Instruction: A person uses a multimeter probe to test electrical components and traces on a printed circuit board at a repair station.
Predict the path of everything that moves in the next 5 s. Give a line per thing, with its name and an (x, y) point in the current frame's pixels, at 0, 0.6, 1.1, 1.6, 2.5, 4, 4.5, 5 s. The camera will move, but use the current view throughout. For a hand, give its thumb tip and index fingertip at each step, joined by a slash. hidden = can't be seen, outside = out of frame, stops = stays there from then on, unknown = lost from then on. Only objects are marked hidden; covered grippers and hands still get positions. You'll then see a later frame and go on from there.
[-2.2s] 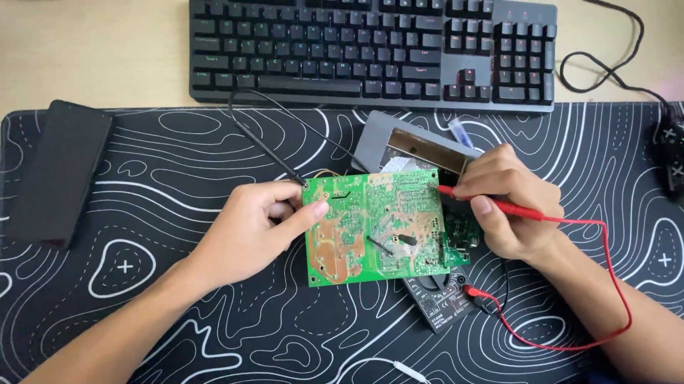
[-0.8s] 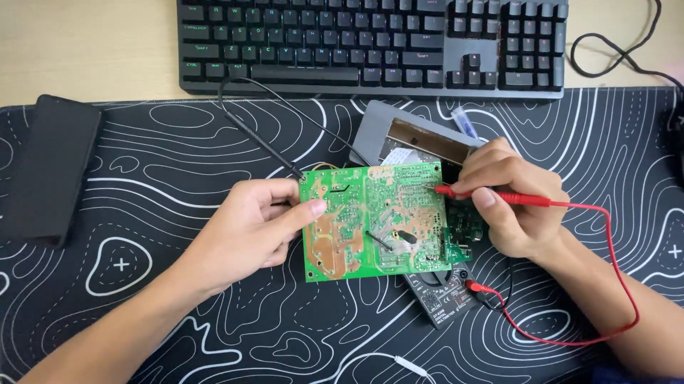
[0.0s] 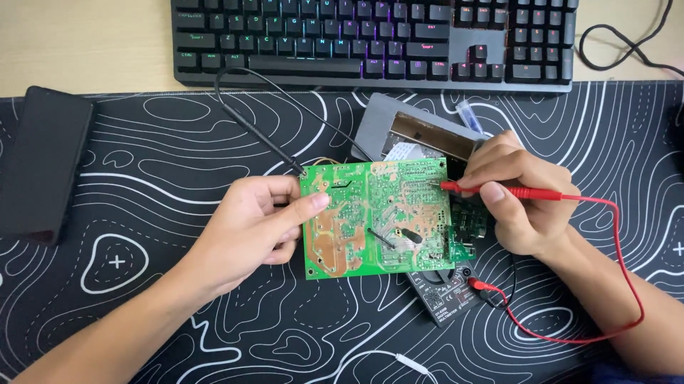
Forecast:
red multimeter probe: (502, 191) (503, 184) (502, 191) (509, 193) (474, 209) (487, 200) stops
left hand: (322, 201)/(295, 226) (323, 199)/(308, 221) (325, 200)/(308, 221) (324, 200)/(303, 222) (323, 200)/(311, 219) (400, 272)/(371, 243) (418, 239)/(418, 236) (403, 206)/(392, 243)
right hand: (489, 180)/(465, 182) (487, 172)/(467, 174) (486, 179)/(468, 178) (492, 181)/(471, 183) (453, 204)/(442, 192) (471, 191)/(457, 184) (472, 190)/(457, 182) (476, 192)/(463, 185)

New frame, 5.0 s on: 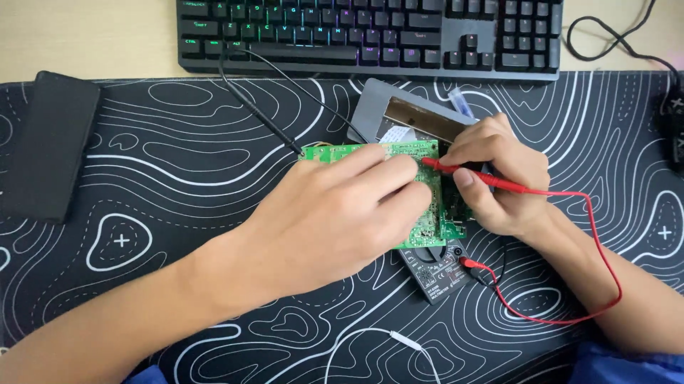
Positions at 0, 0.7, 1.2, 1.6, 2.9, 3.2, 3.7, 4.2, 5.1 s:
red multimeter probe: (477, 176) (477, 177) (477, 177) (479, 177) (462, 228) (461, 226) (465, 219) (468, 220) (474, 184)
left hand: (390, 178)/(380, 212) (426, 201)/(375, 213) (412, 196)/(361, 212) (426, 237)/(358, 215) (318, 194)/(294, 222) (324, 176)/(290, 217) stops
right hand: (461, 167)/(449, 163) (461, 168)/(446, 161) (460, 168)/(450, 162) (464, 167)/(452, 162) (442, 217)/(431, 223) (441, 216)/(431, 223) (444, 206)/(433, 216) (447, 209)/(436, 219) (461, 171)/(444, 175)

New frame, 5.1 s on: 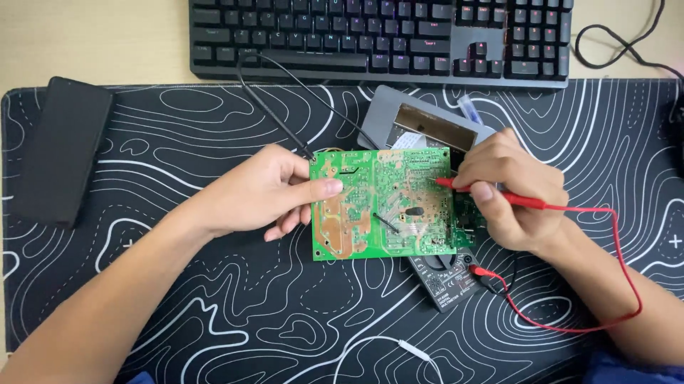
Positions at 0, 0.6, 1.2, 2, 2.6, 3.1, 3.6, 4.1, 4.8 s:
red multimeter probe: (493, 194) (487, 188) (478, 183) (485, 184) (484, 189) (484, 185) (479, 188) (475, 191) (486, 190)
right hand: (480, 181)/(461, 185) (475, 177)/(455, 178) (465, 174)/(447, 171) (473, 175)/(459, 169) (468, 179)/(451, 172) (469, 174)/(449, 169) (462, 178)/(444, 172) (458, 181)/(441, 176) (473, 176)/(451, 177)

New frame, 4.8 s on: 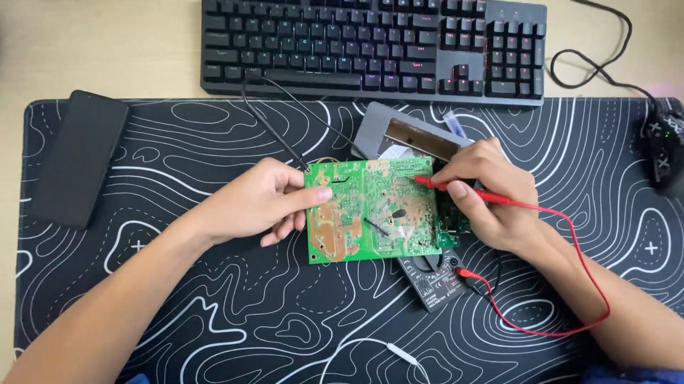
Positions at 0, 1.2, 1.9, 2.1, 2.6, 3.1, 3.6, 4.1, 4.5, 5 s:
red multimeter probe: (465, 192) (472, 209) (473, 222) (475, 224) (478, 203) (473, 189) (469, 189) (461, 188) stops
left hand: (325, 196)/(308, 227) (325, 195)/(310, 226) (325, 196)/(308, 227) (325, 196)/(308, 227) (325, 196)/(310, 227) (322, 192)/(309, 222) (327, 188)/(311, 214) (327, 185)/(327, 202) (332, 184)/(318, 205) (332, 186)/(313, 204)
right hand: (452, 179)/(433, 181) (460, 192)/(439, 205) (459, 205)/(439, 223) (461, 206)/(441, 225) (467, 183)/(445, 203) (463, 172)/(440, 179) (456, 178)/(442, 180) (444, 182)/(434, 177) (446, 178)/(435, 175) (452, 178)/(437, 176)

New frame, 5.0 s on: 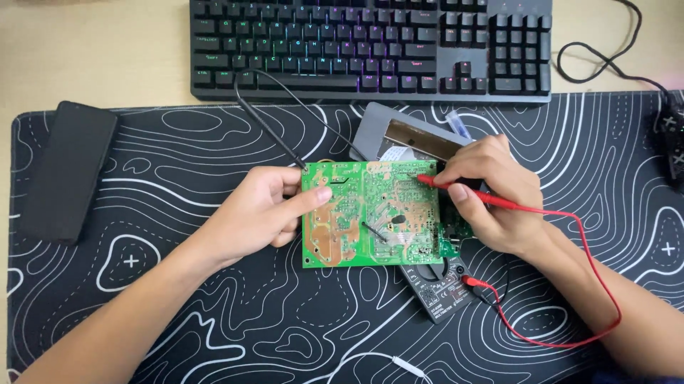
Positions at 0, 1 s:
left hand: (329, 193)/(311, 213) (329, 192)/(329, 211)

